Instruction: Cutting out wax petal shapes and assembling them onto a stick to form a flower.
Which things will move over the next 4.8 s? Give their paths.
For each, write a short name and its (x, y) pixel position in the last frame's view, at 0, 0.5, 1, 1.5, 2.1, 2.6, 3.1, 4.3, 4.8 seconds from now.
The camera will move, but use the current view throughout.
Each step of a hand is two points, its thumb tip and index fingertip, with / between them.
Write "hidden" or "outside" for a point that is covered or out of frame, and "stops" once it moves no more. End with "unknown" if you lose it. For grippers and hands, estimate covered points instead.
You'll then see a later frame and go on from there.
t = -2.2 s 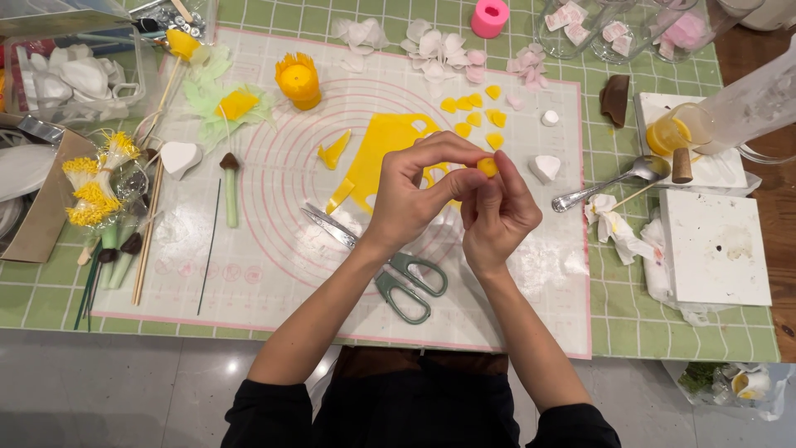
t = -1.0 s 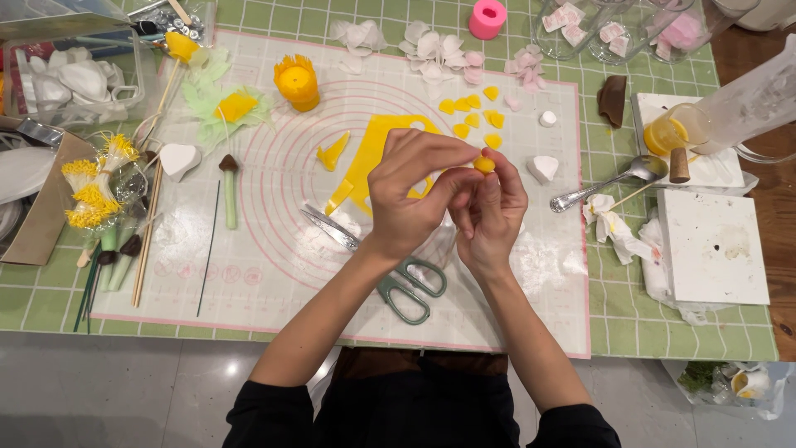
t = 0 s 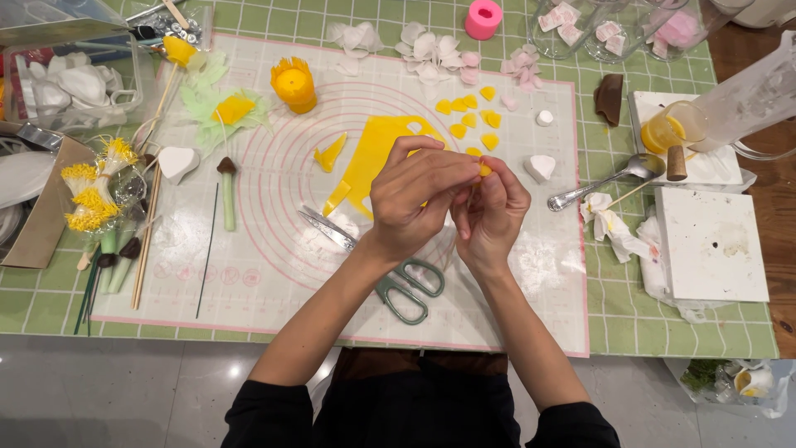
left hand: (468, 177)/(473, 169) (460, 171)/(472, 163) (456, 165)/(462, 155) (463, 170)/(466, 158) (460, 170)/(467, 161) (459, 166)/(463, 151) (461, 169)/(464, 153) (465, 174)/(464, 157) (463, 177)/(465, 169)
right hand: (495, 177)/(479, 163) (488, 174)/(478, 153) (477, 173)/(477, 146) (485, 178)/(482, 154) (486, 177)/(479, 157) (477, 172)/(475, 153) (478, 171)/(480, 138) (478, 174)/(483, 143) (480, 180)/(481, 153)

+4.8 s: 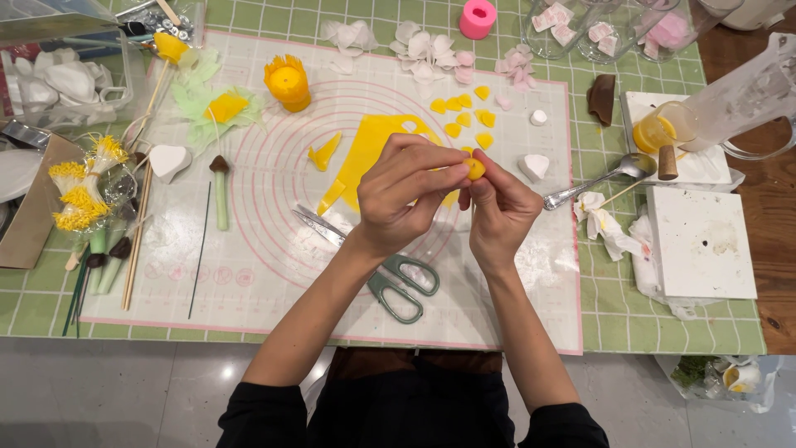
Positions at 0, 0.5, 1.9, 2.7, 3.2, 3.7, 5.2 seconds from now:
left hand: (461, 177)/(464, 169) (468, 185)/(469, 160) (458, 177)/(461, 159) (450, 167)/(460, 159) (460, 166)/(462, 161) (461, 172)/(464, 164) (464, 180)/(471, 152)
right hand: (478, 180)/(478, 153) (467, 181)/(481, 157) (472, 175)/(473, 166) (480, 171)/(477, 160) (484, 171)/(477, 162) (484, 173)/(475, 166) (480, 181)/(459, 176)

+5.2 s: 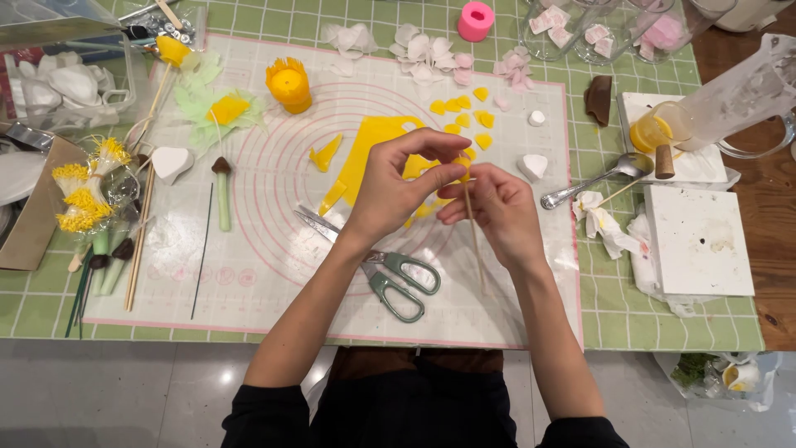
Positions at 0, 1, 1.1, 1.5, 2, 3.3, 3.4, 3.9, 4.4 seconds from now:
yellow wax flower bud on a wooden stick: (461, 168) (463, 182) (468, 184) (471, 190) (469, 195) (437, 141) (439, 141) (483, 125) (505, 124)
left hand: (461, 174)/(467, 147) (458, 183)/(471, 168) (460, 186)/(471, 172) (460, 191)/(468, 177) (459, 188)/(469, 179) (429, 129)/(436, 130) (431, 132)/(438, 131) (446, 146)/(453, 125) (463, 163)/(463, 161)
right hand: (477, 177)/(457, 172) (467, 194)/(448, 194) (466, 194)/(448, 192) (466, 194)/(451, 202) (476, 193)/(453, 208) (439, 147)/(423, 163) (445, 149)/(423, 159) (484, 138)/(464, 145) (507, 141)/(512, 96)

